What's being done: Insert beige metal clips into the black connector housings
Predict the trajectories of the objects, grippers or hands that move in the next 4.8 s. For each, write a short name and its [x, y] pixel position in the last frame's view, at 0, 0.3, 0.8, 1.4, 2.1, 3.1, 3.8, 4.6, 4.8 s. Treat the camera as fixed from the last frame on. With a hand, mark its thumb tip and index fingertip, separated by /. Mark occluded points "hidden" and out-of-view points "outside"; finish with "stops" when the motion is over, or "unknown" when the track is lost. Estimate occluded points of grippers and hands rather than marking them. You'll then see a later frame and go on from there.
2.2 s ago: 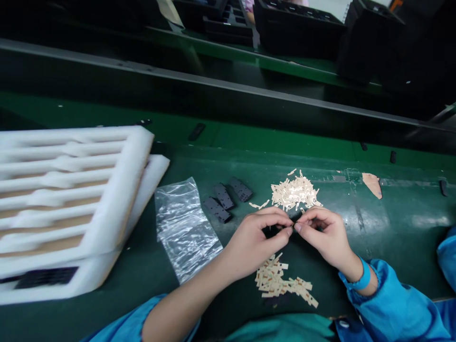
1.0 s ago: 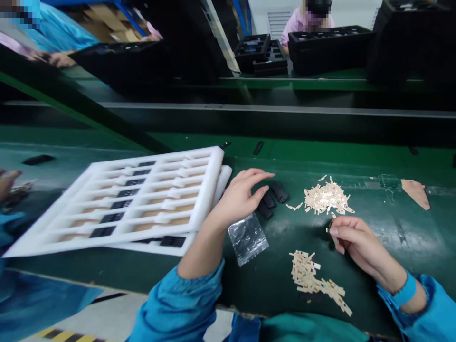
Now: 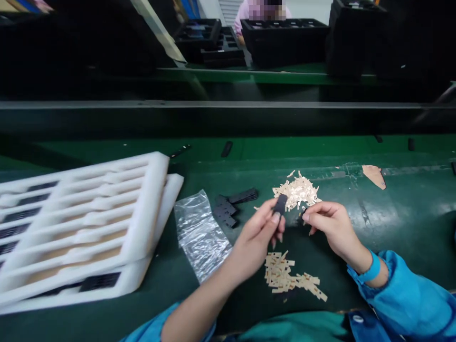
black connector housing: [280, 206] [295, 217] stops
left hand: [279, 211]/[283, 201] [298, 230]/[296, 203] [296, 233]/[295, 202] [296, 236]/[297, 203] [297, 233]/[297, 203] [296, 233]/[296, 206] [296, 232]/[297, 206] [294, 233]/[293, 205] [294, 235]/[296, 205]
right hand: [301, 217]/[304, 218] [301, 215]/[304, 217] [300, 214]/[304, 218] [300, 214]/[304, 219] [298, 217]/[304, 218] [296, 220]/[303, 225] [297, 219]/[305, 226] [293, 225]/[305, 222] [296, 217]/[305, 223]

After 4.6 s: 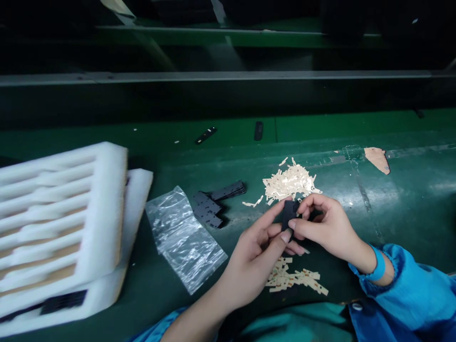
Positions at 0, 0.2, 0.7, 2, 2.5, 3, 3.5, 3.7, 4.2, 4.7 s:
black connector housing: [289, 216] [289, 220] [292, 226] [284, 230] hidden hidden [286, 278] [249, 256] [302, 143] [315, 131]
left hand: [289, 232]/[288, 199] [290, 236]/[291, 200] [292, 236]/[295, 201] [283, 230]/[294, 204] [284, 233]/[298, 208] [287, 233]/[305, 217] [291, 235]/[300, 219] [278, 213]/[284, 194] [263, 212]/[265, 193] [283, 255]/[280, 253]
right hand: [289, 223]/[302, 219] [292, 214]/[302, 219] [294, 212]/[301, 224] [288, 228]/[304, 222] [294, 222]/[307, 214] [304, 213]/[310, 218] [300, 245]/[299, 233] [296, 224]/[293, 220] [313, 152]/[320, 140] [298, 237]/[300, 240]

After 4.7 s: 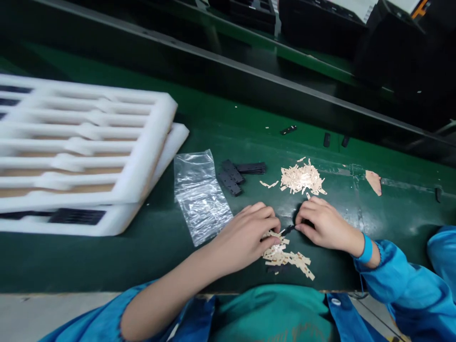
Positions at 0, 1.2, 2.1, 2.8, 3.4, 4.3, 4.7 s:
small black and gold clip: [288, 230] [305, 192] [305, 197] [304, 195] [303, 193] [306, 192] [307, 196]
left hand: [280, 238]/[278, 236] [299, 194]/[306, 199] [301, 202]/[303, 207] [300, 202]/[301, 210] [301, 194]/[295, 201] [301, 199]/[305, 206] [308, 197]/[303, 205]
right hand: [297, 226]/[298, 230] [309, 196]/[305, 202] [312, 200]/[314, 208] [309, 200]/[304, 207] [302, 198]/[302, 190] [305, 194]/[309, 196] [303, 201]/[308, 202]

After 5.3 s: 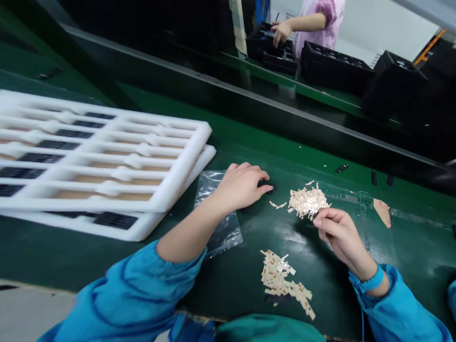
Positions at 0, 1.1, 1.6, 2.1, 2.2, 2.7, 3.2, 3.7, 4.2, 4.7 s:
black connector housing: [264, 183] [316, 216] [317, 216] [317, 215] [316, 215] [317, 215] [318, 216] [317, 215] [318, 212] [321, 216]
left hand: [276, 187]/[272, 186] [310, 232]/[314, 204] [309, 231]/[313, 204] [308, 230]/[312, 204] [308, 230]/[312, 204] [309, 232]/[312, 204] [307, 233]/[311, 205] [308, 231]/[310, 204] [310, 230]/[312, 204] [311, 229]/[316, 205]

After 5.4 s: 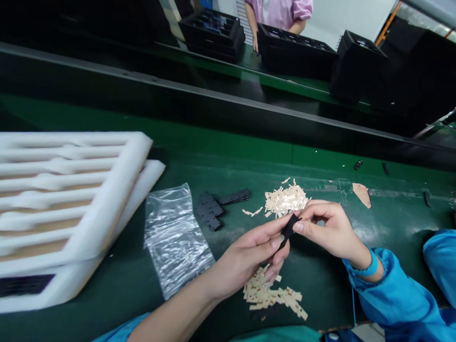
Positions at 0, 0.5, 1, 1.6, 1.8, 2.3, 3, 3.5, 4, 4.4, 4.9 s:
black connector housing: [288, 230] [289, 230] [289, 229] [280, 247] [274, 249] [303, 150] stops
small black and gold clip: hidden hidden hidden hidden hidden hidden [279, 241] [283, 212] [282, 216] [288, 215] [282, 214]
left hand: [287, 238]/[303, 211] [285, 236]/[303, 212] [286, 238]/[305, 217] [279, 242]/[291, 210] [278, 240]/[292, 210] [261, 262]/[262, 258] [275, 235]/[273, 248] [274, 213]/[282, 211] [269, 219]/[284, 215] [279, 216]/[280, 221] [276, 217]/[280, 224]
right hand: [290, 226]/[297, 232] [290, 233]/[302, 227] [299, 219]/[305, 225] [283, 247]/[282, 243] [282, 250]/[275, 242] [295, 212]/[296, 198] [280, 248]/[285, 247] [287, 217]/[285, 223] [286, 216]/[280, 222] [294, 217]/[293, 226] [292, 215]/[291, 220]

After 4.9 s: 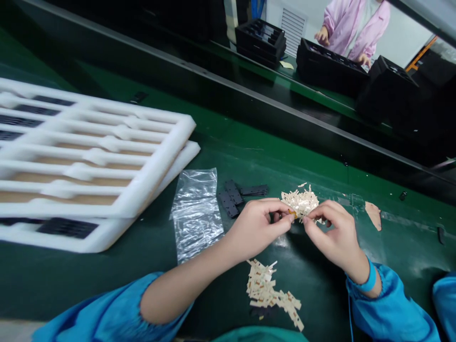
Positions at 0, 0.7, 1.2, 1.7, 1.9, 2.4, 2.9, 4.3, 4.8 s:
black connector housing: hidden hidden hidden hidden hidden hidden hidden [285, 196] [297, 220]
small black and gold clip: [298, 217] [298, 225] [302, 218] [305, 213] [300, 217] [299, 221] [299, 224] [307, 214] [308, 214]
left hand: [292, 218]/[295, 226] [292, 228]/[294, 235] [291, 229]/[300, 235] [292, 217]/[297, 211] [295, 218]/[299, 221] [293, 229]/[297, 236] [295, 232]/[298, 237] [282, 200]/[286, 191] [296, 231]/[302, 200]
right hand: [306, 219]/[306, 224] [303, 228]/[297, 234] [304, 215]/[305, 229] [306, 218]/[305, 222] [300, 220]/[298, 222] [301, 227]/[300, 229] [300, 226]/[301, 229] [305, 216]/[307, 218] [307, 215]/[309, 216]

